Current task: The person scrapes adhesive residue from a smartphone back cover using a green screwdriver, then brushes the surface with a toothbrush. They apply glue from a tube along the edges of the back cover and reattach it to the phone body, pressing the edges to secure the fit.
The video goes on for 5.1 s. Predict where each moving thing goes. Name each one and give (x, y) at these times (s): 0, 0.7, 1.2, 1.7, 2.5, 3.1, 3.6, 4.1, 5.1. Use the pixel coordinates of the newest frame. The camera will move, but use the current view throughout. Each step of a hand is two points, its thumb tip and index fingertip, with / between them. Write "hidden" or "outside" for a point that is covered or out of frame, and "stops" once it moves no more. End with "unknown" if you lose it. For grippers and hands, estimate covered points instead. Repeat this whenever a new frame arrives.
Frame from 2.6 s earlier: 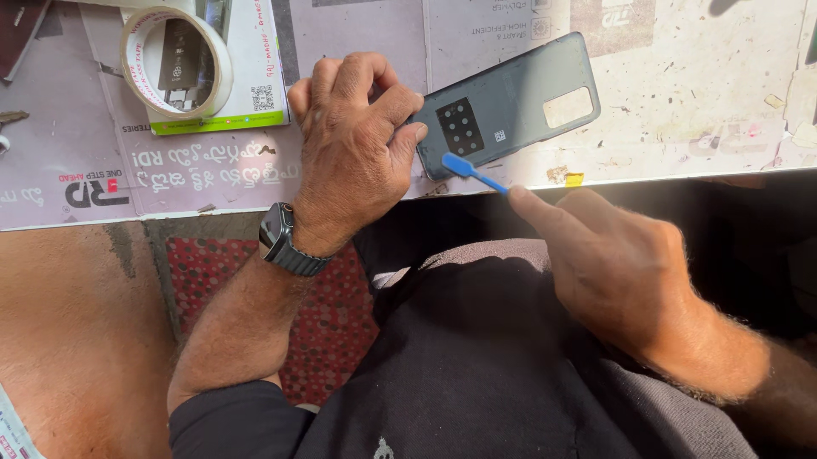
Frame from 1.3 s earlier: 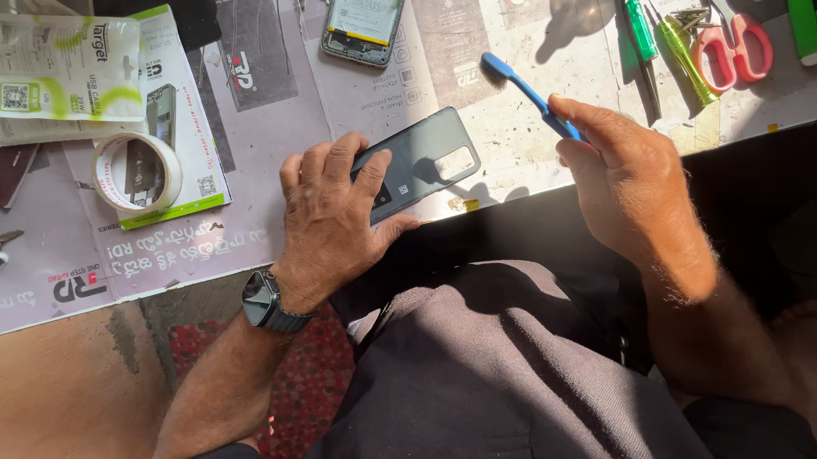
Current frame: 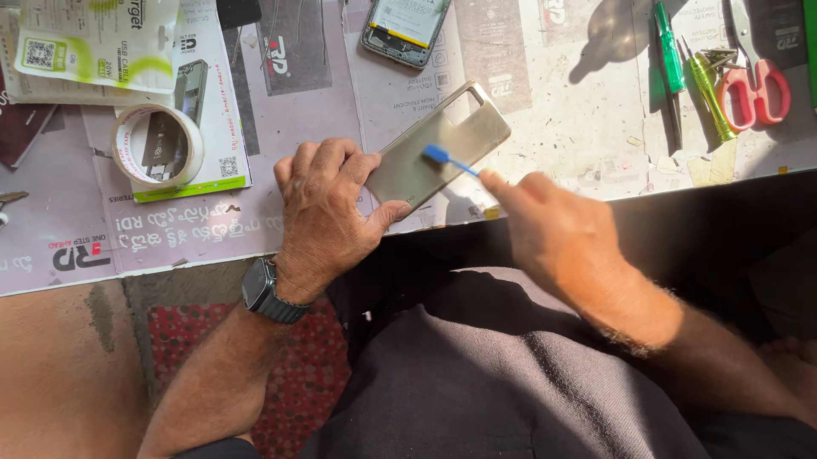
phone back cover: (434, 150) (438, 152) (443, 152) (439, 138) (422, 128) (422, 128) (422, 128) (427, 143) (407, 144)
blue toothbrush: (477, 175) (543, 98) (623, 128) (651, 35) stops
phone body with exposed battery: (407, 19) (407, 19) (407, 19) (407, 19) outside outside outside outside outside
left hand: (407, 215)/(378, 163) (412, 213)/(383, 166) (413, 209)/(388, 161) (426, 207)/(384, 127) (392, 21)/outside outside outside outside (343, 3)/outside
right hand: (522, 197)/(492, 167) (556, 144)/(545, 110) (625, 162)/(623, 128) (564, 130)/(579, 83) outside outside (475, 43)/outside (478, 134)/(446, 91) (405, 164)/(447, 54)

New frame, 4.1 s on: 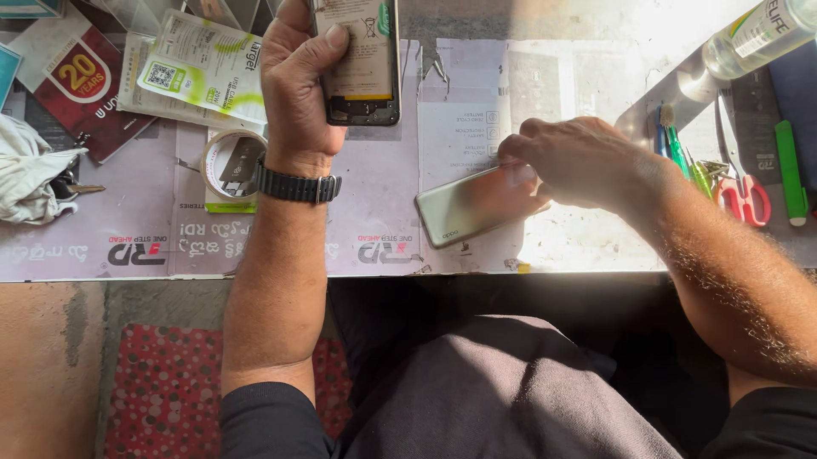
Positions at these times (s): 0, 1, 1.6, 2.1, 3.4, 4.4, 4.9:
phone back cover: (483, 203) (471, 201) (569, 153) (496, 116) (503, 120) (521, 120) (523, 134)
phone body with exposed battery: (359, 45) (442, 68) (500, 103) (489, 108) (521, 113) (548, 109) (555, 120)
left hand: (335, 31)/outside (442, 79)/(442, 57) (467, 71)/(495, 82) (483, 93)/(494, 94) (497, 104)/(506, 108) (504, 120)/(511, 106) (503, 121)/(510, 103)
right hand: (532, 202)/(505, 162) (466, 218)/(520, 132) (623, 57)/(617, 38) (518, 26)/(523, 16) (560, 63)/(547, 67) (548, 99)/(536, 84) (554, 110)/(539, 93)

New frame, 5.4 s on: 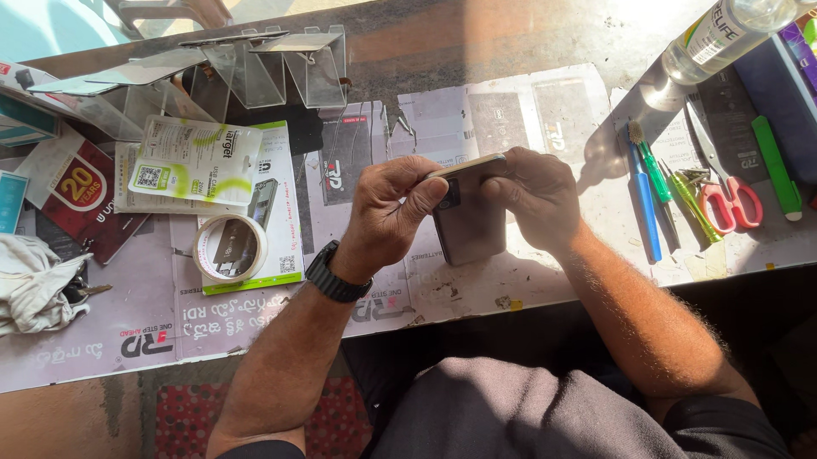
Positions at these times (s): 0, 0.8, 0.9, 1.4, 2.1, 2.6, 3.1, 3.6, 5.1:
phone back cover: (470, 210) (434, 168) (430, 166) (442, 159) (447, 147) (458, 163) (456, 168) (464, 190) (517, 255)
phone body with exposed battery: (470, 210) (431, 173) (427, 172) (439, 163) (445, 152) (460, 167) (452, 173) (462, 194) (435, 204)
left hand: (441, 187)/(450, 189) (363, 129)/(380, 141) (362, 125)/(380, 139) (435, 164)/(433, 163) (443, 164)/(444, 151) (454, 177)/(458, 156) (454, 182)/(455, 162) (449, 198)/(458, 174) (423, 188)/(432, 156)
right hand: (488, 187)/(479, 175) (472, 205)/(453, 187) (471, 205)/(454, 188) (462, 203)/(466, 174) (448, 227)/(483, 159) (471, 218)/(492, 172) (451, 223)/(488, 167) (473, 177)/(485, 122) (506, 151)/(502, 141)

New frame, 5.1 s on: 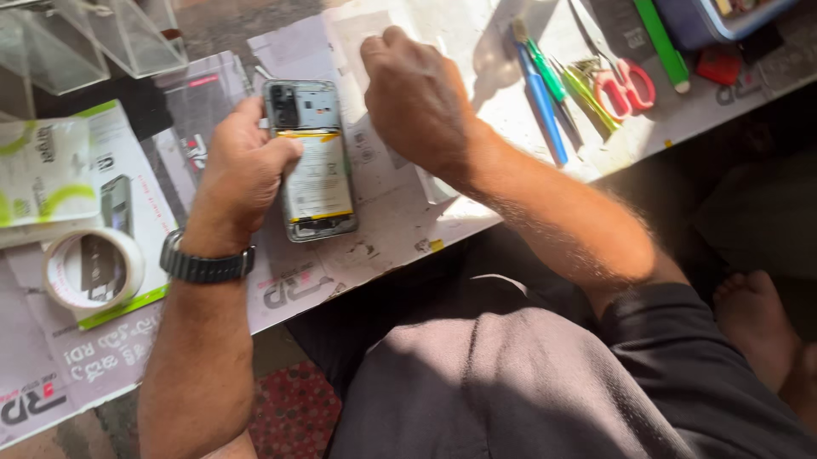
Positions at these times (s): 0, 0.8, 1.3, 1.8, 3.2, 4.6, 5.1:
phone back cover: (435, 186) (405, 150) stops
phone body with exposed battery: (310, 159) (334, 165) (334, 165) (328, 154) (296, 174) stops
yellow and purple glue tube: outside outside outside (684, 14) (494, 90) (489, 97) (499, 88)
small white glue cap: hidden hidden hidden (652, 72) (422, 154) (415, 142) (420, 137)
left hand: (299, 142)/(300, 99) (282, 129)/(258, 131) (288, 109)/(267, 110) (361, 178)/(343, 118) (435, 172)/(416, 149) (429, 134)/(407, 154) (430, 154)/(409, 148)
right hand: (383, 70)/(375, 59) outside unknown

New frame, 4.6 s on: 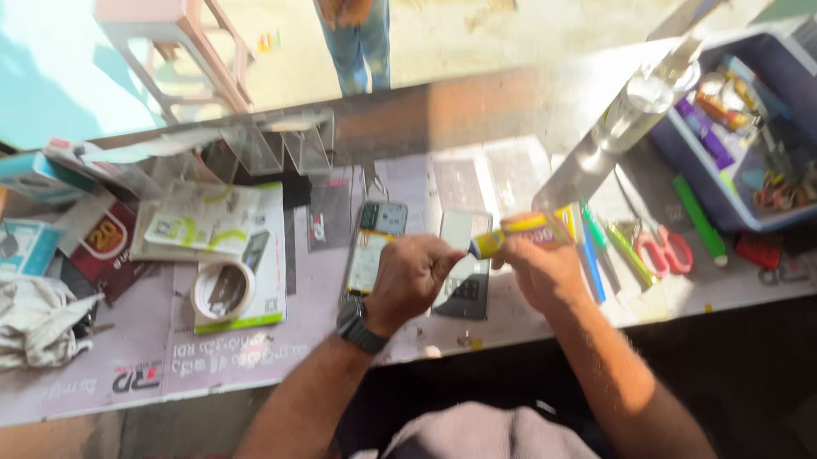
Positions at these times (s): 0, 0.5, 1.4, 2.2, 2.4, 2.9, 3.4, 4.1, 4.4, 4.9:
yellow and purple glue tube: (529, 233) (541, 229) (725, 255) (509, 234) (490, 224) (476, 236) (479, 242) (472, 256) stops
small white glue cap: (462, 254) (468, 251) (570, 283) hidden hidden hidden hidden (537, 266) stops
left hand: (472, 251)/(454, 261) (470, 265)/(456, 257) (570, 279)/(577, 264) (435, 342)/(416, 306) (442, 354)/(416, 308) (420, 336)/(406, 320) (419, 312)/(411, 308) (440, 353)/(420, 307) stops
right hand: (507, 237)/(503, 217) (520, 241)/(521, 217) (719, 250)/(703, 243) (484, 254)/(485, 236) (471, 240)/(474, 227) (467, 249)/(465, 237) (468, 258)/(468, 242) (452, 279)/(459, 261) stops

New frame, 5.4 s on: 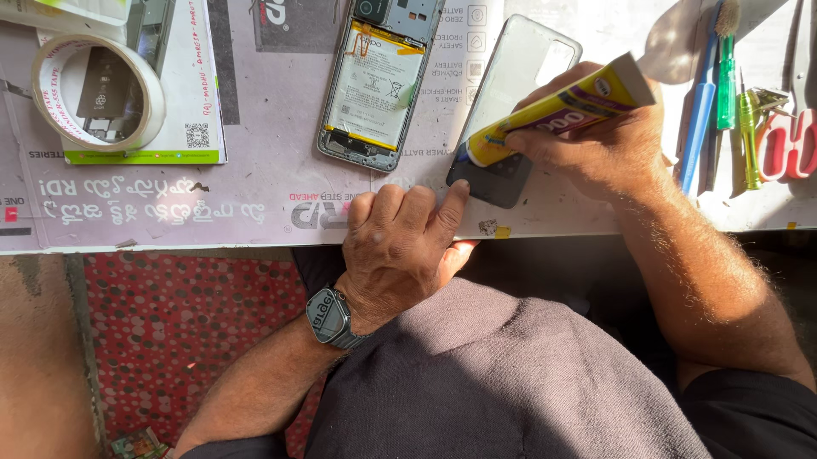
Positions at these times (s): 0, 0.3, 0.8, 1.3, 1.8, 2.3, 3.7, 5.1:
yellow and purple glue tube: (562, 111) (560, 112) (574, 83) (598, 48) (606, 37) outside outside outside
left hand: (470, 238)/(460, 184) (472, 240)/(461, 185) (473, 247)/(459, 188) (478, 246)/(459, 187) (479, 246)/(463, 185) (483, 250)/(467, 187) (484, 253)/(468, 183) (502, 251)/(497, 173)
right hand: (515, 143)/(529, 110) (517, 141)/(533, 109) (531, 110)/(549, 77) (550, 84)/(569, 51) (555, 69)/(580, 33) (585, 25)/outside outside outside

